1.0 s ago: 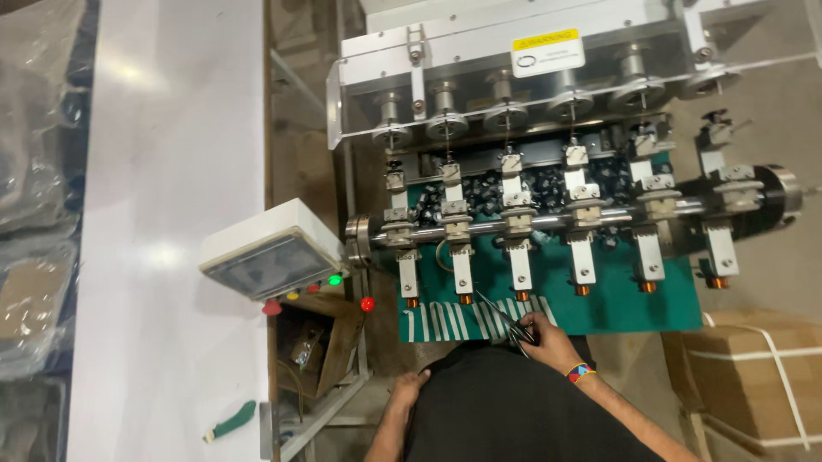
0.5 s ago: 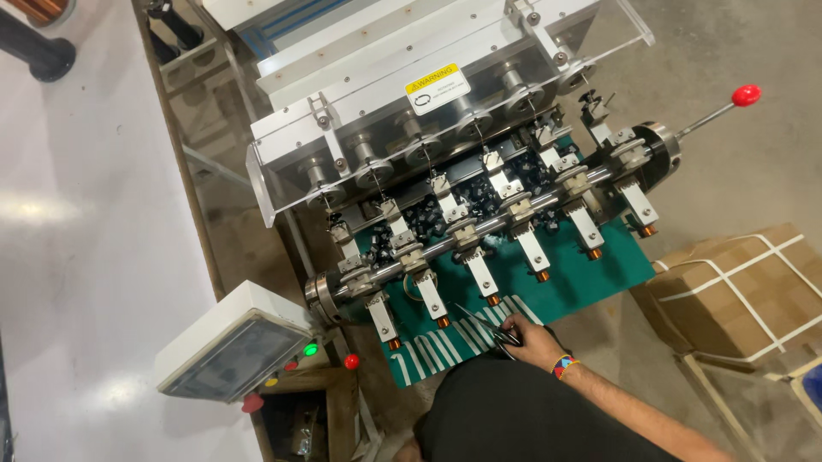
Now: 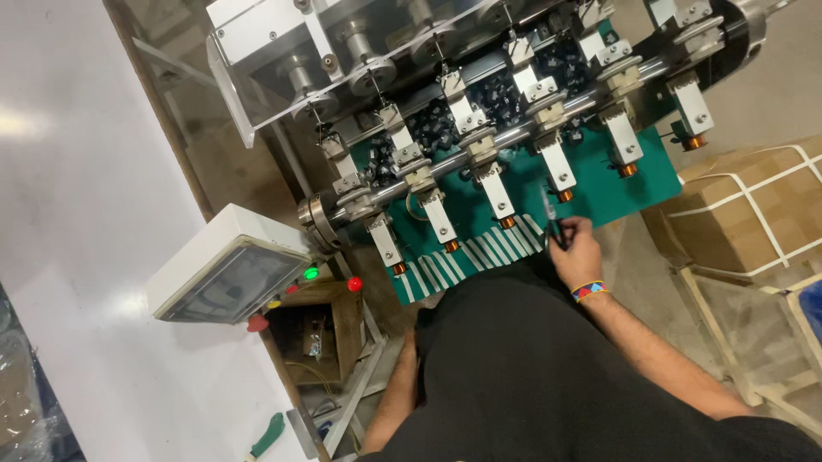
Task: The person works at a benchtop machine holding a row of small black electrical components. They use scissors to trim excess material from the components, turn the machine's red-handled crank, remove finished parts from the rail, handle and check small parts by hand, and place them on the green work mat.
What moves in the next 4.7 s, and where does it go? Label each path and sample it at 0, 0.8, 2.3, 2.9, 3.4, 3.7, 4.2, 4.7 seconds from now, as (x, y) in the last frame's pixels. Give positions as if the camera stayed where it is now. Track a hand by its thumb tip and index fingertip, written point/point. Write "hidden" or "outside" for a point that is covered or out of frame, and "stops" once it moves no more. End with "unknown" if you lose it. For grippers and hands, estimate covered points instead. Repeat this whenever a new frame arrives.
black-handled scissors: (554, 223) (567, 249) outside outside outside outside (688, 11) (727, 62)
left hand: (425, 340)/(427, 328) (467, 328)/(463, 318) outside outside outside/(662, 1) outside (577, 31)/(557, 48) (582, 10)/(574, 7)
right hand: (547, 237)/(565, 224) (568, 258)/(568, 238) outside outside outside outside (714, 43)/outside (762, 76)/(727, 43)

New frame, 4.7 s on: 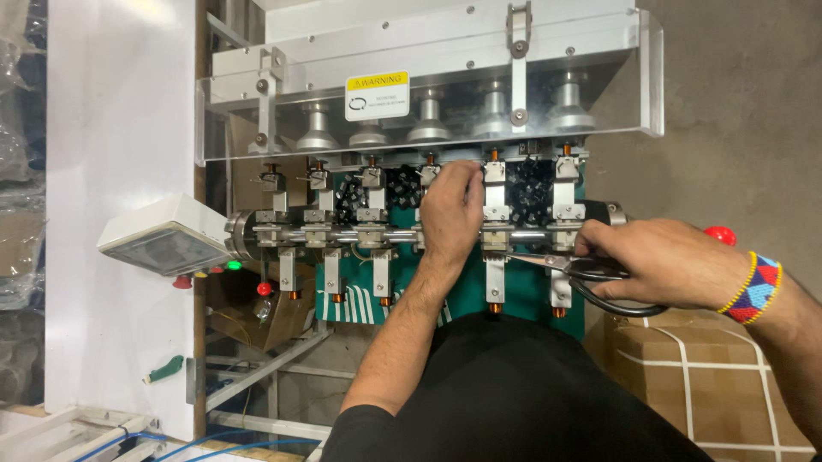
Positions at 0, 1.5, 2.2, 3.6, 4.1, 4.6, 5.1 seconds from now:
black-handled scissors: (575, 267) (478, 260) (493, 280) (413, 249) (352, 233) (381, 275) (386, 289)
left hand: (481, 172)/(479, 166) (417, 176)/(415, 171) (445, 193)/(445, 191) (354, 189)/(355, 189) (325, 186)/(321, 185) (312, 181)/(310, 178) (303, 184)/(302, 184)
right hand: (592, 293)/(584, 251) (489, 283)/(486, 242) (506, 307)/(502, 262) (417, 278)/(421, 233) (360, 248)/(363, 217) (388, 294)/(389, 259) (398, 305)/(397, 274)

